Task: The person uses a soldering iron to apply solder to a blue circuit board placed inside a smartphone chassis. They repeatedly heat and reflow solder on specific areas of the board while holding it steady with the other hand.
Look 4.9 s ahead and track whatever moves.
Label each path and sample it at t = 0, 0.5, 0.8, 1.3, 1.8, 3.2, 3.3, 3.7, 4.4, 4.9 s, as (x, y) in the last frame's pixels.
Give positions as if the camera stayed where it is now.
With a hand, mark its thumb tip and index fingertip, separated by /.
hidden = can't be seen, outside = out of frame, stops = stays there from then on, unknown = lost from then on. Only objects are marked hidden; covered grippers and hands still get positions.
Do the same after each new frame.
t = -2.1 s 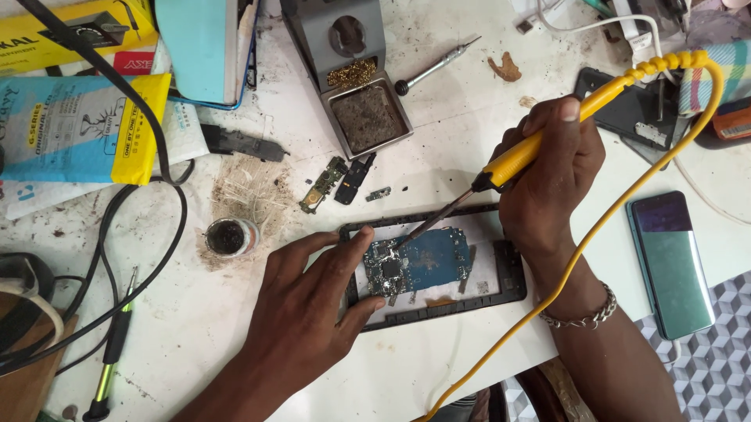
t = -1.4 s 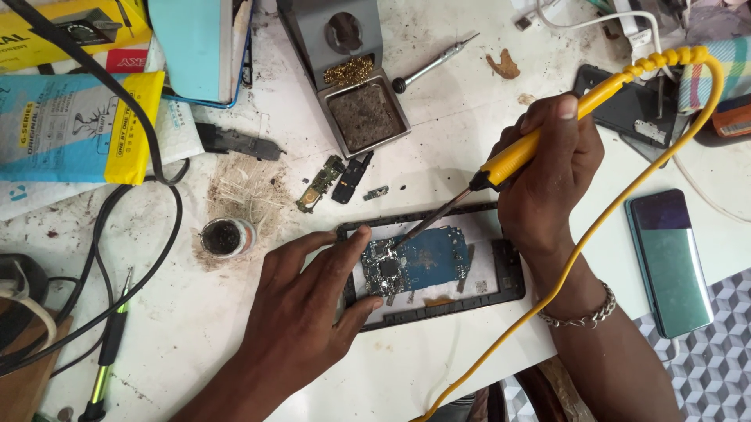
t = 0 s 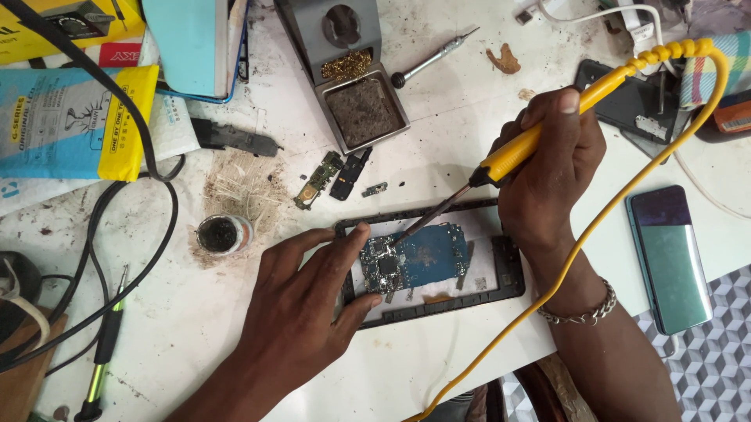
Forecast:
left hand: (376, 304)/(361, 226) (375, 304)/(361, 226) (375, 303)/(360, 225) (376, 303)/(360, 225) (373, 304)/(360, 225) (374, 303)/(357, 225) (374, 304)/(357, 223) (373, 303)/(357, 225) (365, 137)/(355, 101) (355, 80)/(344, 83)
right hand: (577, 96)/(530, 129) (576, 99)/(529, 130) (575, 98)/(529, 129) (575, 99)/(528, 131) (573, 103)/(524, 132) (569, 99)/(522, 129) (562, 102)/(517, 131) (566, 100)/(518, 131) (574, 97)/(519, 128) (572, 105)/(515, 134)

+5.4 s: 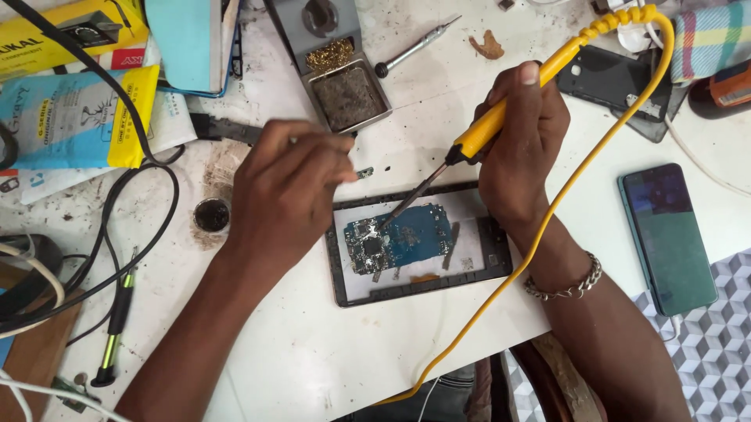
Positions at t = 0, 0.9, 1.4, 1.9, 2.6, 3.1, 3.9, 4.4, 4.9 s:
yellow soldering iron: (490, 124) (493, 124) (493, 126) (491, 130) (489, 133) (490, 134) (492, 135) (492, 111) (462, 117)
gray soldering stand with sponge and brass wool: (331, 57) (327, 84) (325, 109) (318, 116) (319, 125) stops
small black phone module: (339, 163) (339, 179) (337, 195) (339, 202) stops
tiny metal bracket: (364, 172) (364, 172) (367, 196) hidden hidden hidden hidden hidden hidden
left hand: (345, 164)/(342, 172) (352, 244)/(343, 247) (305, 175)/(299, 150) (287, 183)/(289, 135) (292, 178)/(296, 138) (284, 182)/(291, 142) (315, 217)/(315, 226) (316, 226)/(310, 225) (317, 223)/(316, 222)
right hand: (537, 71)/(492, 107) (541, 70)/(496, 106) (539, 77)/(495, 111) (537, 79)/(492, 114) (536, 85)/(491, 116) (535, 87)/(493, 118) (539, 87)/(498, 118) (543, 80)/(498, 104) (502, 93)/(468, 112)

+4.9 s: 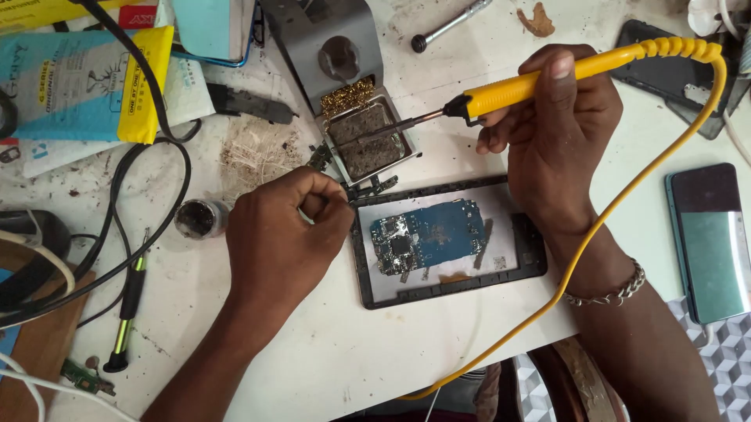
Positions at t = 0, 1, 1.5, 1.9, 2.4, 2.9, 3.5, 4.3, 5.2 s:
yellow soldering iron: (514, 91) (513, 95) (511, 97) (508, 103) (505, 108) (500, 123) (490, 159) (477, 186) (458, 212)
right hand: (570, 63)/(520, 85) (575, 66)/(524, 84) (569, 69)/(523, 88) (561, 75)/(522, 87) (553, 78)/(525, 94) (550, 105)/(525, 112) (534, 156)/(524, 139) (510, 193)/(510, 171) (467, 239)/(482, 203)

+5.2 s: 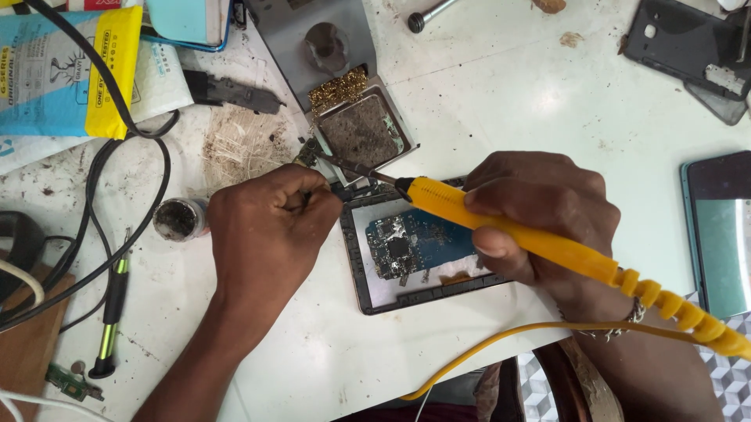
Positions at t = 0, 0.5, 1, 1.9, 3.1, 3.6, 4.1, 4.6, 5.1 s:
yellow soldering iron: (464, 210) (454, 222) (448, 233) (444, 235) (490, 246) (523, 212) (494, 222) (475, 213) (486, 213)
left hand: (323, 198)/(325, 199) (326, 201)/(325, 203) (325, 201)/(323, 203) (323, 201)/(325, 204) (312, 206)/(313, 207) (307, 206)/(300, 210) (307, 207)/(298, 210) (303, 202)/(298, 208) (299, 190)/(294, 191)
right hand: (473, 243)/(492, 199) (457, 262)/(474, 217) (454, 261)/(463, 226) (455, 256)/(462, 234) (532, 266)/(521, 240) (555, 208)/(569, 219) (544, 249)/(547, 205) (533, 249)/(532, 200) (548, 234)/(534, 201)

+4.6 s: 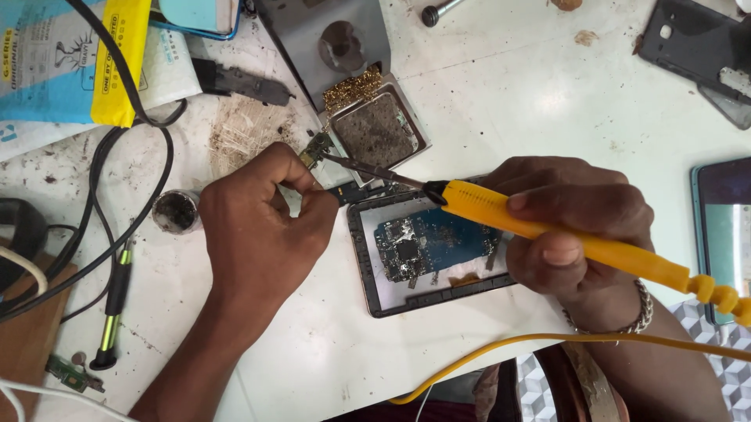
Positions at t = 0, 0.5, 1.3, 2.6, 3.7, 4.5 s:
yellow soldering iron: (495, 210) (505, 210) (510, 184) (552, 81) (550, 90) (544, 105)
left hand: (312, 194)/(308, 199) (309, 181)/(304, 182) (316, 151)/(311, 141) (325, 166)/(351, 149) (321, 168)/(352, 156) (323, 170)/(351, 163)
right hand: (556, 248)/(553, 198) (572, 233)/(553, 199) (578, 170)/(555, 167) (612, 25)/(561, 85) (612, 30)/(563, 90) (607, 43)/(570, 100)

